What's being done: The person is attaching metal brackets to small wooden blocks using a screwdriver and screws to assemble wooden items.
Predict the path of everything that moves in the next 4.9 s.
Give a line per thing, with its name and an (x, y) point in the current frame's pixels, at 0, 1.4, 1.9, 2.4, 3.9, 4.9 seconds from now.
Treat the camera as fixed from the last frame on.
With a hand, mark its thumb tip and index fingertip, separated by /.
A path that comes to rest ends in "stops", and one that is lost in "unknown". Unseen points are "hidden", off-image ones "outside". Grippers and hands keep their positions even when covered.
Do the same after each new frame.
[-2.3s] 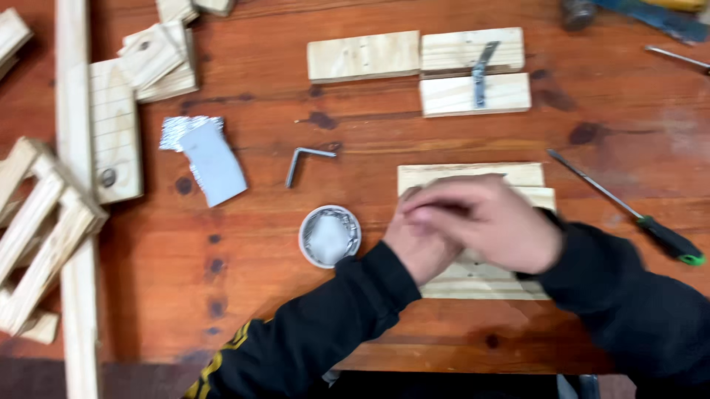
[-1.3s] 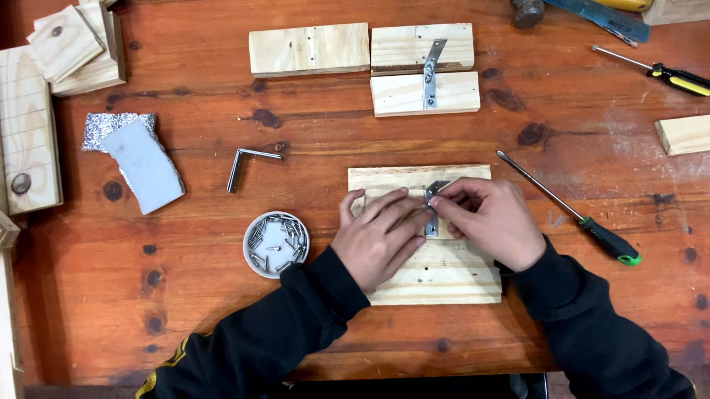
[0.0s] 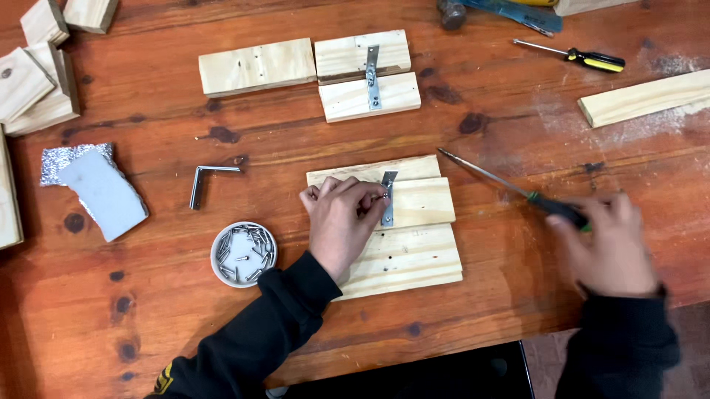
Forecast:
green and black screwdriver: (530, 196) (411, 143) (403, 137) hidden (434, 167) (432, 147)
right hand: (553, 227)/(566, 203) (445, 148)/(414, 94) (468, 78)/(435, 42) (342, 365)/(282, 352) (444, 172)/(454, 119) (455, 131)/(490, 89)

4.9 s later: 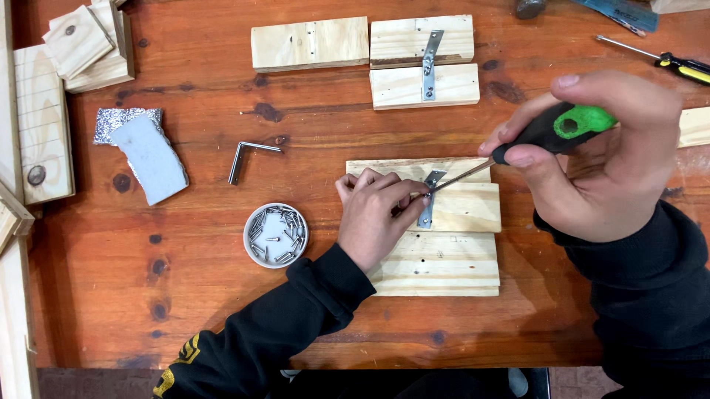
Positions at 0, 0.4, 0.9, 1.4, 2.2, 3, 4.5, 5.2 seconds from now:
green and black screwdriver: (498, 156) (494, 159) (478, 154) (473, 157) (483, 179) (466, 179) (493, 154) (487, 173)
right hand: (523, 138)/(581, 94) (516, 137)/(562, 94) (466, 117)/(512, 53) (547, 117)/(529, 32) (471, 163)/(526, 123) (480, 196)/(507, 101) (423, 162)/(574, 170) (451, 121)/(574, 157)

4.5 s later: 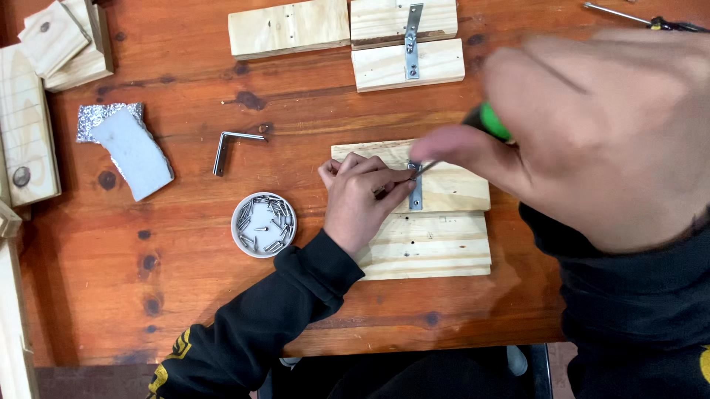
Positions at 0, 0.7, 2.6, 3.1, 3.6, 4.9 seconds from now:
green and black screwdriver: (466, 130) (463, 150) hidden hidden (463, 127) (435, 124)
metal L-shaped bracket: (415, 185) (415, 185) (418, 190) (421, 195) (418, 206) (418, 189)
small silver screw: (414, 177) (418, 180) (425, 189) (426, 191) hidden (417, 178)
left hand: (413, 183)/(413, 178) (415, 187)/(411, 180) (413, 192)/(415, 181) (415, 193)/(418, 181) (418, 194)/(403, 197) (420, 201)/(412, 187)
right hand: (397, 143)/(548, 141) (425, 99)/(548, 128) unknown

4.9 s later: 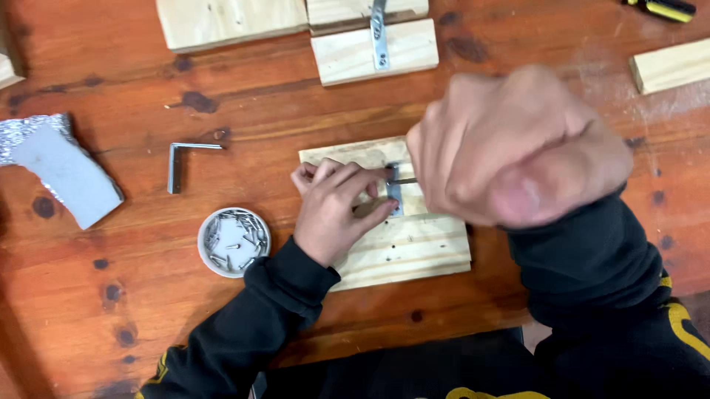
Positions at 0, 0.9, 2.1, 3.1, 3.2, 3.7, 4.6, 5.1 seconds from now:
green and black screwdriver: (415, 181) (355, 191) (433, 208) (587, 204) (591, 200) (527, 188) stops
small rectangular wooden block: (394, 197) (397, 221) (411, 205) (389, 198) stops
metal L-shaped bracket: (394, 191) (398, 221) hidden (388, 191) stops
left hand: (397, 203)/(387, 188) (383, 172)/(373, 201) (386, 195)/(377, 192) (382, 193)/(382, 184) (378, 197)/(378, 175) (383, 218)/(380, 184) (377, 211)/(379, 181) (376, 210)/(379, 184)
right hand: (490, 215)/(533, 214) (293, 278)/(362, 275) (402, 159)/(405, 219) (592, 217)/(650, 200) (614, 213)/(668, 210) (529, 212)/(554, 210) (529, 211)/(551, 206) (528, 211)/(550, 205)

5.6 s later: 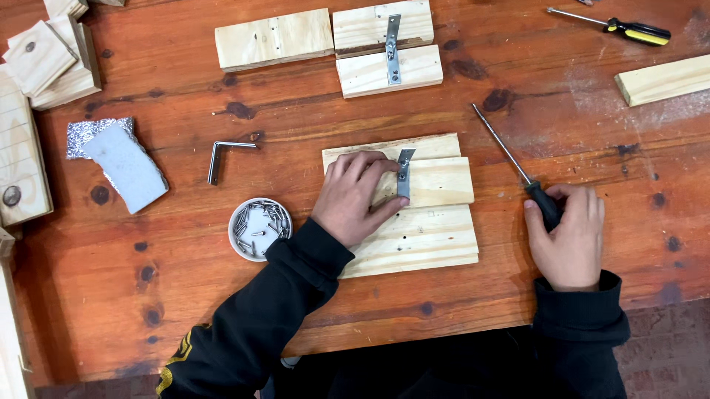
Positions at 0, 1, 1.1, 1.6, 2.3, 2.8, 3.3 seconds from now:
green and black screwdriver: (530, 184) (533, 184) (533, 184) (533, 184) (533, 184) (547, 181) (470, 163)
small silver screw: hidden hidden hidden (421, 195) (409, 198) stops
left hand: (408, 200)/(397, 169) (409, 183)/(405, 165) (405, 190)/(407, 174) (399, 196)/(398, 168) (403, 204)/(402, 183) (407, 203)/(403, 188) (410, 201)/(400, 189)
right hand: (533, 205)/(553, 197) (247, 235)/(268, 238) (259, 238)/(276, 239) (428, 196)/(423, 186) (417, 196)/(416, 192) (551, 201)/(583, 202) (482, 174)/(476, 127)

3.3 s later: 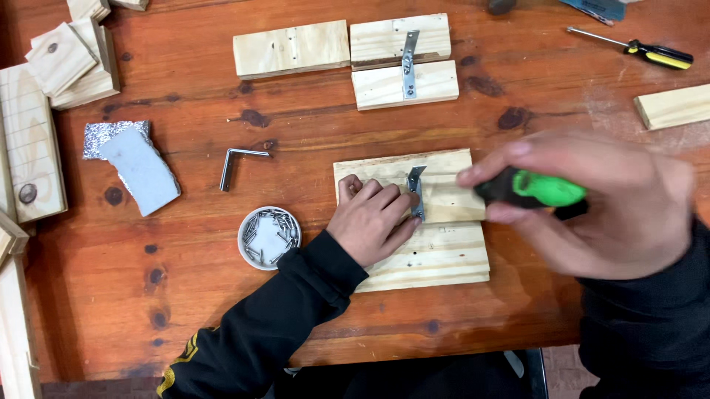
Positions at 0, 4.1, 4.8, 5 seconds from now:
green and black screwdriver: (484, 188) (473, 188) (496, 190) (534, 210)
right hand: (496, 201)/(492, 155) (485, 212)/(559, 159) (482, 209)/(588, 180) (541, 237)/(593, 206)

